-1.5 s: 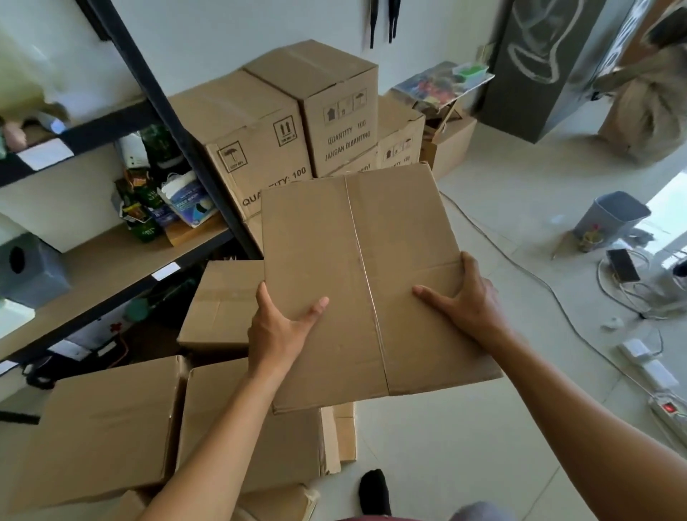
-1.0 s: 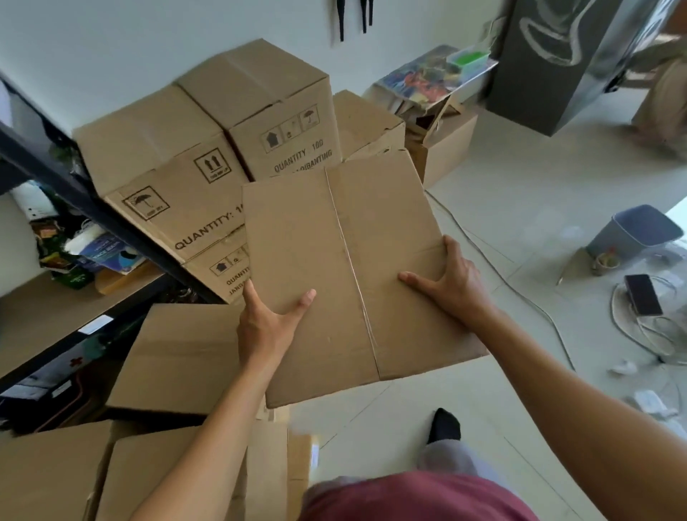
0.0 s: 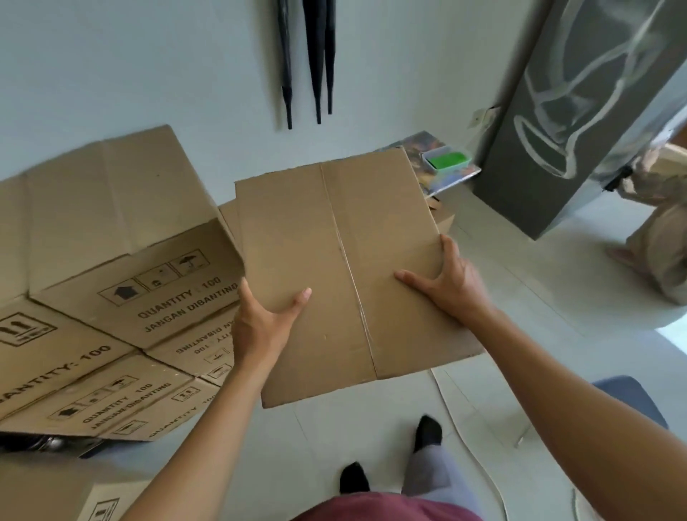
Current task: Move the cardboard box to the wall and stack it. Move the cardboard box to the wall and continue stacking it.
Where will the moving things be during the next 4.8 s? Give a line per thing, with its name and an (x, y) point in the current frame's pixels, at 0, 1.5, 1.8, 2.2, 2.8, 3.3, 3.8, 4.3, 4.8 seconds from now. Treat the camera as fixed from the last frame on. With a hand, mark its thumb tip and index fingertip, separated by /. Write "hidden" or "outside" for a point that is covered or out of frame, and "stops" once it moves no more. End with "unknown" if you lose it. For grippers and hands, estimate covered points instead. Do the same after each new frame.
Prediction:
brown cardboard box with printed labels: (349, 274) (286, 209) (282, 209) (268, 198) (265, 192) (260, 185) (274, 185) stops
left hand: (308, 289)/(243, 276) (317, 201)/(264, 186) (314, 213)/(264, 187) (285, 197)/(242, 171) (273, 188)/(231, 162) (278, 193)/(233, 185) (253, 263)/(209, 269) outside outside
right hand: (396, 271)/(437, 235) (342, 170)/(327, 159) (334, 185)/(321, 165) (310, 168)/(299, 146) (297, 164)/(291, 145) (305, 157)/(292, 160) (265, 238)/(254, 224) outside/(166, 495) outside

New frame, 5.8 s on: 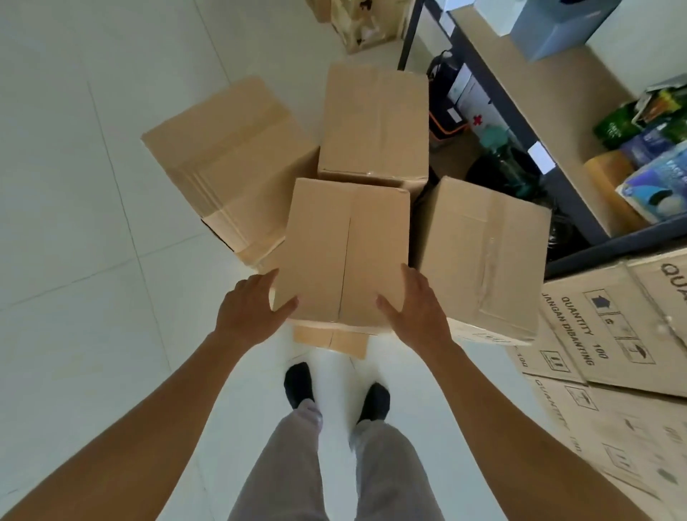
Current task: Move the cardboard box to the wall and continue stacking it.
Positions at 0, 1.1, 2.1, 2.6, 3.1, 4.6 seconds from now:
plain brown cardboard box: (346, 254) (346, 264) (353, 225) (439, 201) (657, 311) outside
left hand: (297, 294)/(274, 265) (322, 244)/(292, 231) (303, 208)/(246, 200) (372, 167)/(298, 129) outside/(530, 118) unknown
right hand: (375, 292)/(404, 261) (377, 252)/(406, 245) (417, 218)/(459, 191) (566, 242)/(635, 222) outside unknown

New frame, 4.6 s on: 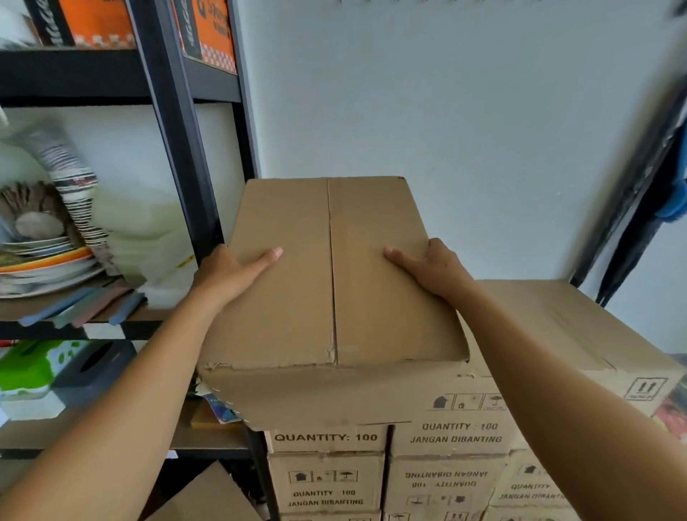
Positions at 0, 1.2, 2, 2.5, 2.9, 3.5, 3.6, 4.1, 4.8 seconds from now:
plain brown cardboard box: (333, 295) (325, 296) (319, 278) (315, 275) (315, 289) stops
left hand: (286, 243)/(251, 253) (298, 299)/(285, 239) (296, 269)/(278, 231) (299, 298)/(271, 256) (302, 384)/(265, 340) outside outside unknown
right hand: (387, 246)/(418, 249) (351, 292)/(363, 248) (337, 268)/(352, 231) (346, 301)/(356, 252) (337, 375)/(353, 327) outside outside unknown

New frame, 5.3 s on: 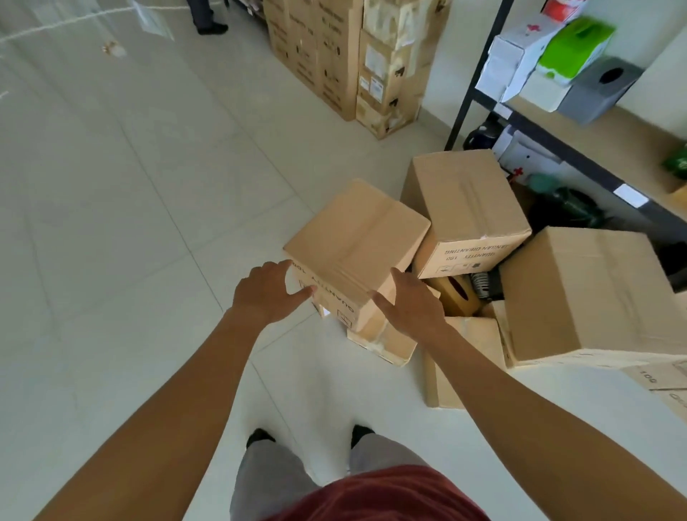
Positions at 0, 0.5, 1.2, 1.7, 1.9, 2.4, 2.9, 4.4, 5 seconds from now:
creased cardboard box with upside-down print: (354, 247) (354, 247) (358, 248) (357, 246) (358, 238) (395, 230) (545, 189) hidden hidden
left hand: (315, 283)/(288, 255) (318, 231)/(309, 211) (329, 234)/(324, 205) (329, 234)/(321, 203) (326, 227)/(314, 192) (344, 217)/(322, 162) (460, 164)/(434, 56) unknown
right hand: (373, 288)/(394, 267) (358, 246)/(385, 245) (365, 258)/(403, 261) (366, 256)/(399, 262) (369, 249)/(405, 254) (419, 252)/(474, 254) (611, 256)/outside unknown

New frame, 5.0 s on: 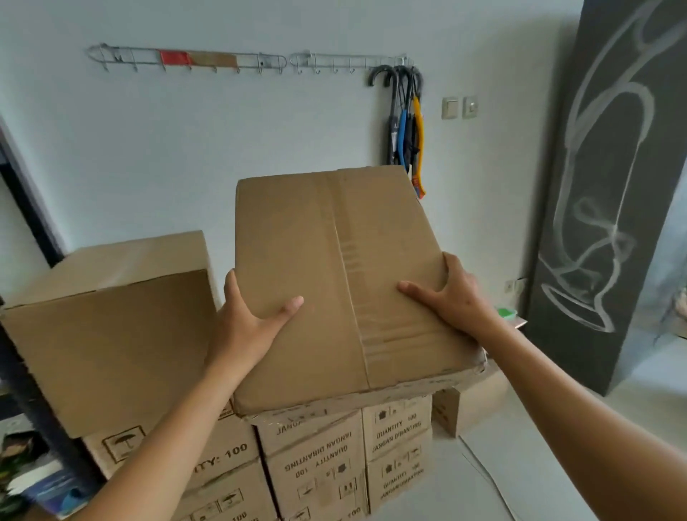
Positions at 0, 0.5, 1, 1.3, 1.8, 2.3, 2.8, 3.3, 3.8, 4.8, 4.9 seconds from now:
creased cardboard box with upside-down print: (349, 292) (311, 254) (292, 279) (292, 278) (302, 266) (283, 267) (283, 269) (294, 270) stops
left hand: (301, 298)/(240, 264) (289, 244)/(228, 238) (260, 237)/(233, 245) (258, 236)/(230, 237) (299, 257)/(266, 242) (273, 262)/(246, 234) (277, 263)/(242, 242) (280, 304)/(249, 283) outside outside outside
right hand: (399, 281)/(435, 254) (347, 233)/(361, 223) (312, 227)/(330, 231) (310, 227)/(328, 231) (325, 235)/(315, 229) (299, 248)/(302, 240) (300, 250)/(300, 234) (287, 293)/(279, 271) outside/(191, 476) outside outside

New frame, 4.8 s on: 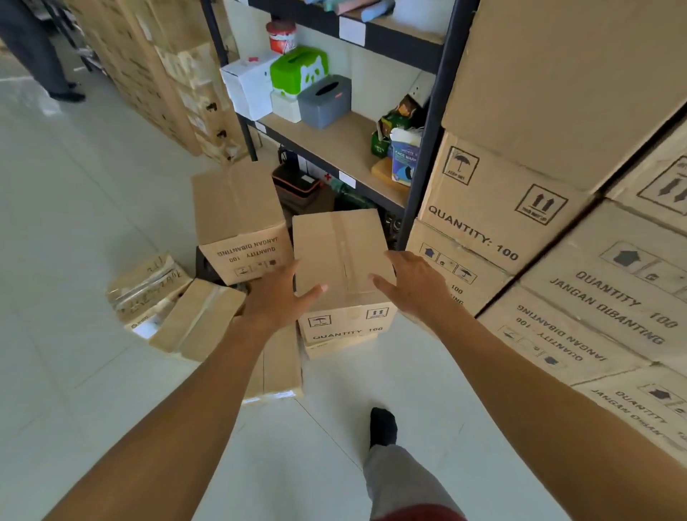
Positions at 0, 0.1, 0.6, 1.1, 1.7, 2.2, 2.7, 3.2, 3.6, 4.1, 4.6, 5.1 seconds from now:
cardboard box with wrinkled tape: (343, 271) (343, 271) (343, 271) (345, 267) (343, 269) (338, 266) (338, 302) (565, 408) outside hidden outside outside
left hand: (326, 282)/(311, 258) (330, 265)/(312, 246) (324, 264)/(302, 253) (323, 265)/(295, 248) (321, 266)/(290, 253) (312, 266)/(271, 250) (283, 306)/(231, 255) (477, 398)/(388, 266) outside unknown
right hand: (371, 273)/(387, 248) (375, 259)/(388, 239) (374, 259)/(388, 253) (364, 262)/(383, 247) (364, 257)/(381, 245) (367, 254)/(389, 231) (388, 310)/(450, 277) outside unknown

